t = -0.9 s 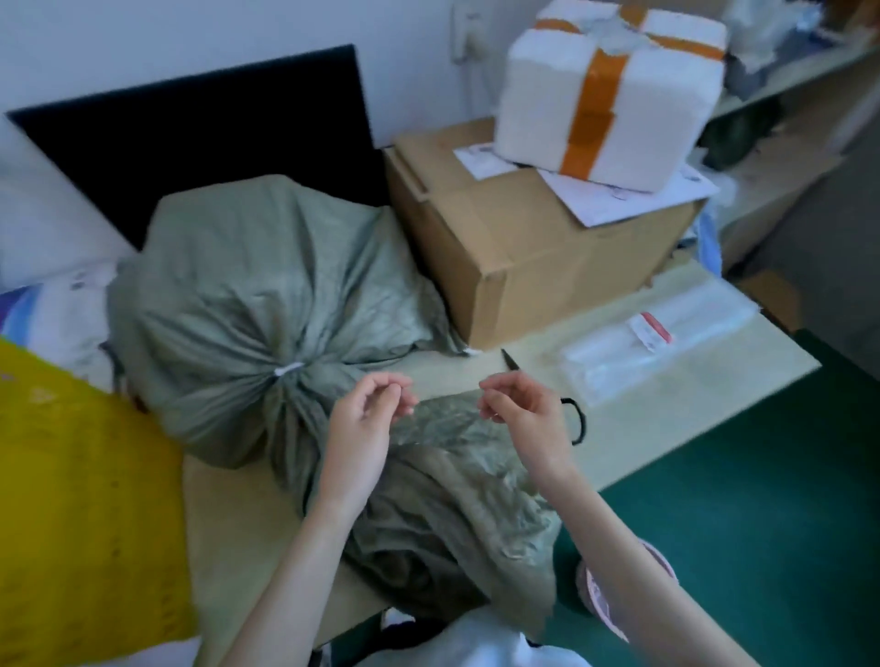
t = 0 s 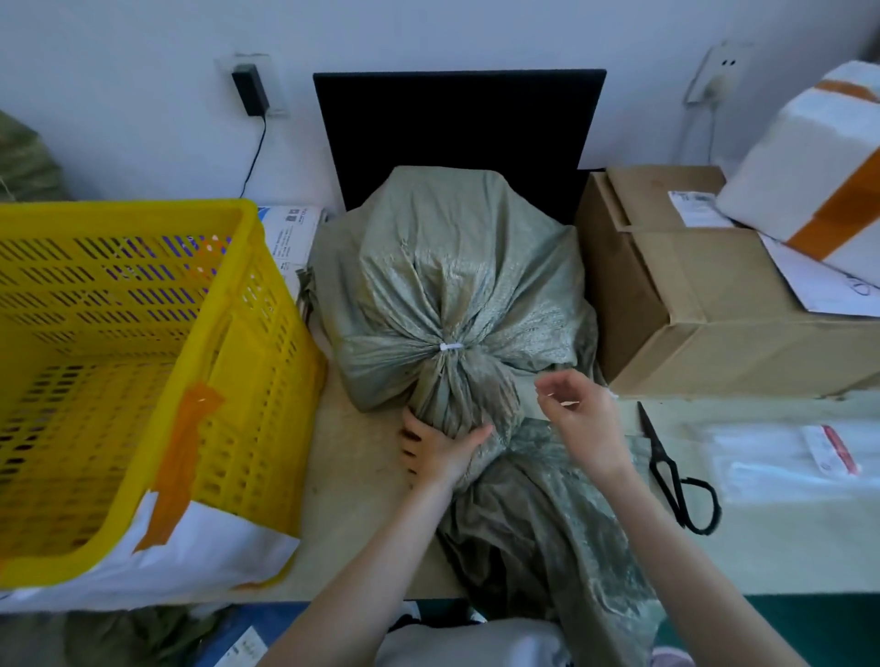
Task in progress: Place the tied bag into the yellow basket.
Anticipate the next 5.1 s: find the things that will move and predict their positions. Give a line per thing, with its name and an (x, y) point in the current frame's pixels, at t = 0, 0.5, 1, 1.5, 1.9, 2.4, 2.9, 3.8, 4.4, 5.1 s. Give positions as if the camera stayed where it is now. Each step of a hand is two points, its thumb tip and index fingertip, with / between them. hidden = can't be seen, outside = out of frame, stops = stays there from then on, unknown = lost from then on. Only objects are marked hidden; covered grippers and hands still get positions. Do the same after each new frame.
tied gray-green woven bag: (454, 337) (452, 329) (440, 318) (441, 316) (441, 273) (433, 216) (370, 86) outside outside outside
left hand: (492, 421)/(403, 413) (428, 410)/(410, 385) (376, 366)/(395, 327) (377, 362)/(384, 320) (360, 269)/(372, 227) (346, 124)/(372, 51) outside unknown
right hand: (544, 395)/(536, 386) (519, 389)/(519, 376) (477, 360)/(495, 304) (544, 321)/(534, 306) (567, 222)/(540, 203) (624, 64)/(578, 44) outside outside outside outside

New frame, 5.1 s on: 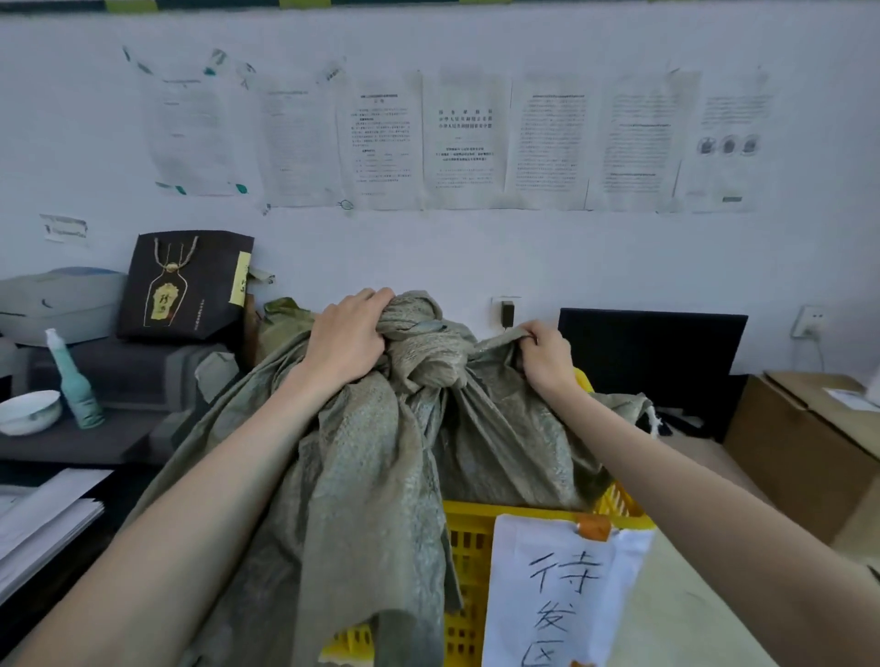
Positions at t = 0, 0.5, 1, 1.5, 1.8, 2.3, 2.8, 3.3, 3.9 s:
tied gray-green woven bag: (419, 426) (406, 449) (458, 446) (459, 428) (452, 432) (445, 444) (447, 445) (438, 446) (451, 448)
left hand: (365, 327)/(388, 298) (373, 375)/(363, 334) (403, 347)/(400, 350) (426, 346)/(405, 345) (434, 369)/(411, 350) (479, 480)/(487, 436) (484, 482)/(495, 465) (487, 439)/(505, 445) (508, 410)/(511, 416)
right hand: (530, 338)/(514, 334) (509, 394)/(500, 385) (474, 354)/(491, 352) (542, 393)/(535, 372) (533, 415)/(520, 394) (530, 495)/(522, 446) (580, 510)/(566, 518) (552, 500)/(549, 515) (616, 455)/(604, 455)

